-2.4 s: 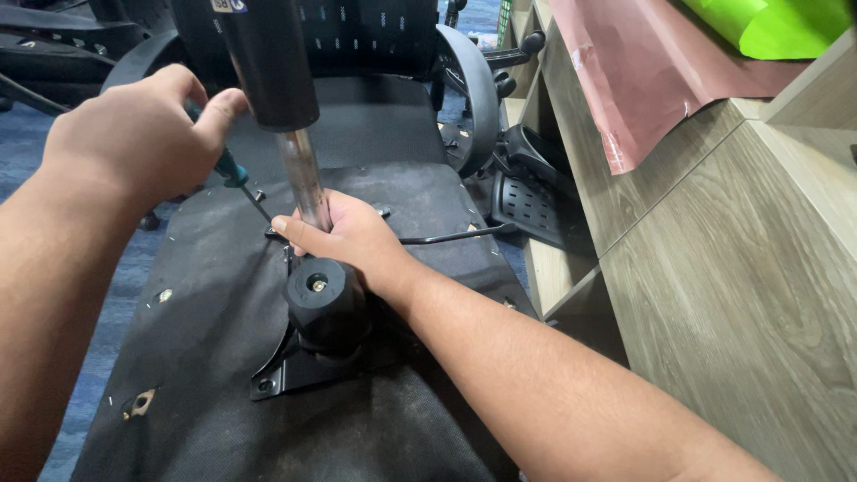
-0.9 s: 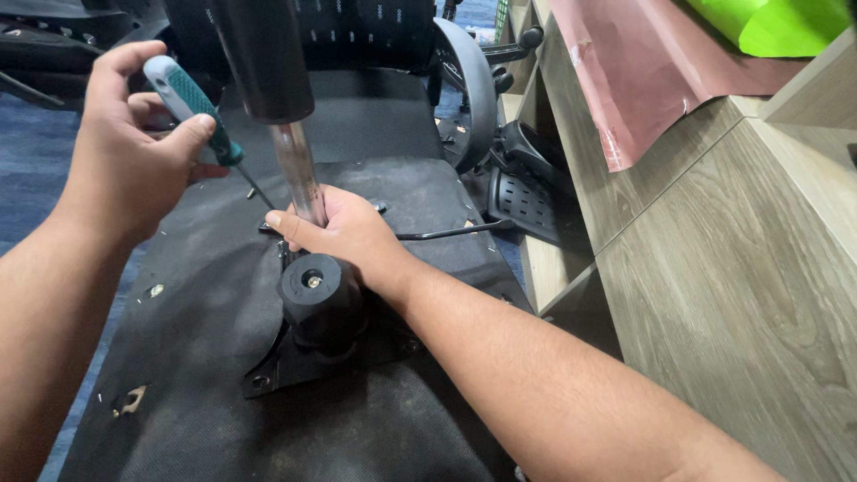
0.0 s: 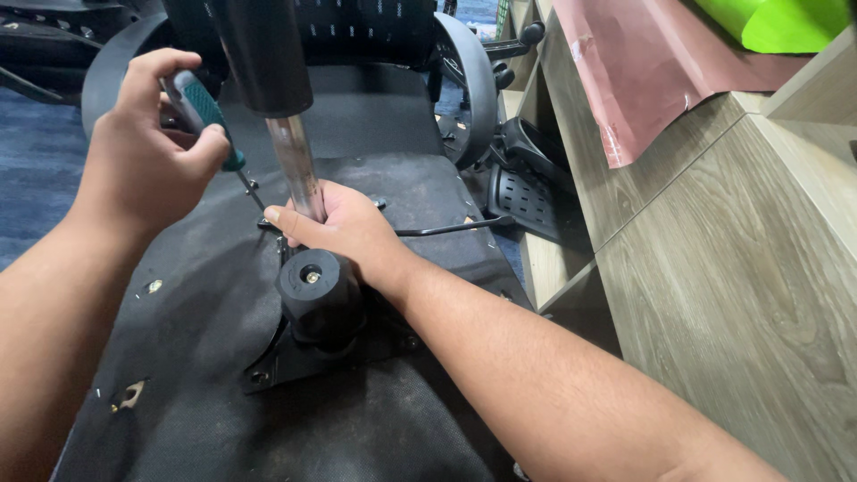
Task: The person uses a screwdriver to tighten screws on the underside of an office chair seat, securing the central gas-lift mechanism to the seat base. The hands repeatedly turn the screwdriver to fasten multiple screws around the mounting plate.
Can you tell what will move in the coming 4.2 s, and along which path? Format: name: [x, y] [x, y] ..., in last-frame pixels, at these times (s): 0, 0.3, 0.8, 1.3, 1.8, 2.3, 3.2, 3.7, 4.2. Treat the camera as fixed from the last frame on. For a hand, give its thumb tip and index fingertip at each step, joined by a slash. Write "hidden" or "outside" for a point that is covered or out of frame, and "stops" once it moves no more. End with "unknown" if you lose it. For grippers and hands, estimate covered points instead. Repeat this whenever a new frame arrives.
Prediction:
teal and grey screwdriver: [222, 145] [225, 141] [219, 151] [213, 155] [211, 159] [209, 155] [206, 152] [199, 157] [213, 149]
left hand: [221, 126]/[190, 53] [230, 106]/[203, 69] [196, 85]/[200, 90] [199, 102]/[182, 83] [198, 103]/[181, 101] [198, 99]/[192, 97] [187, 92]/[168, 87] [183, 101]/[176, 96] [216, 102]/[214, 91]

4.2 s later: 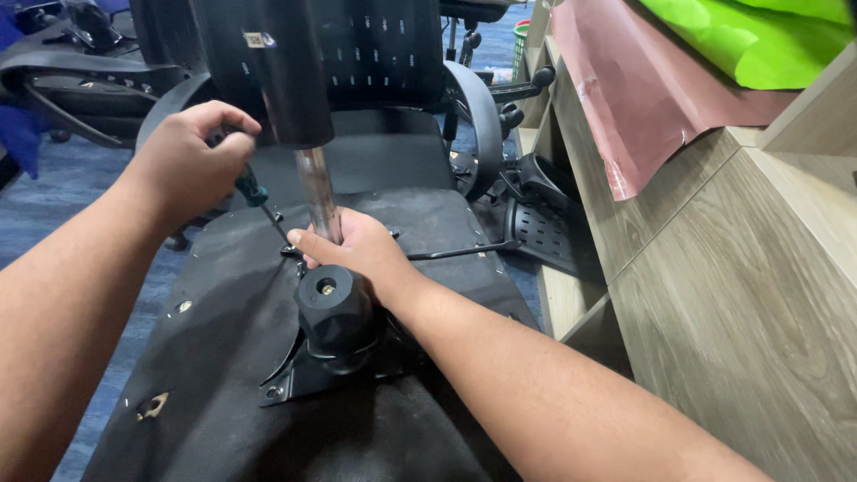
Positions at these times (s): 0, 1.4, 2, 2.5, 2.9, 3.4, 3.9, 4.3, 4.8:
teal and grey screwdriver: [246, 182] [245, 178] [204, 208] [295, 262] [315, 271] [424, 210] [468, 219] [450, 230] [441, 232]
left hand: [251, 143]/[249, 133] [246, 143]/[213, 124] [221, 210]/[176, 167] [309, 314]/[296, 250] [303, 347]/[243, 233] [266, 274]/[265, 245] [322, 345]/[322, 304] [374, 383]/[339, 298] [375, 377]/[333, 303]
right hand: [295, 237]/[309, 247] [298, 237]/[311, 247] [342, 217]/[349, 199] [332, 286]/[301, 245] [304, 314]/[330, 258] [461, 210]/[463, 205] [516, 201]/[514, 198] [472, 215]/[484, 195] [466, 215]/[470, 197]

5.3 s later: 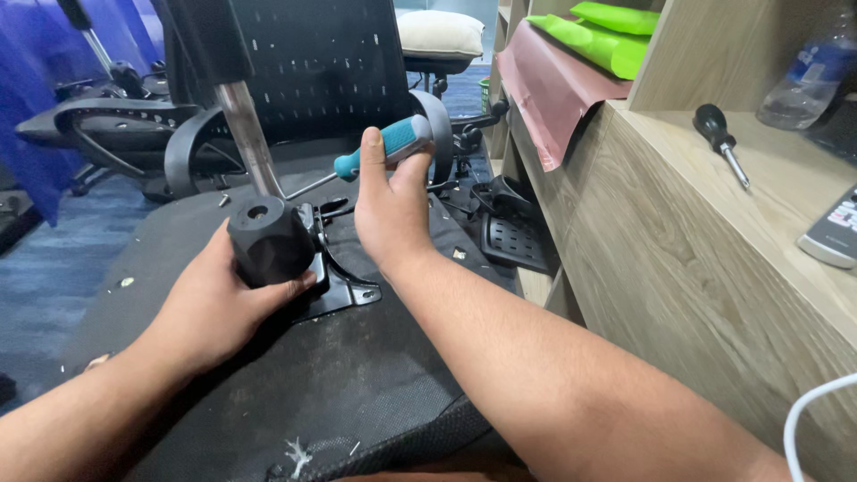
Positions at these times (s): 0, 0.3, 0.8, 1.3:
teal and grey screwdriver: [358, 162] [386, 155] [399, 181] [393, 176]
left hand: [307, 282]/[273, 227] [305, 287]/[272, 231] [264, 292]/[259, 214] [201, 258]/[175, 222]
right hand: [371, 138]/[386, 137] [413, 124]/[443, 116] [387, 135]/[413, 140] [402, 129]/[419, 132]

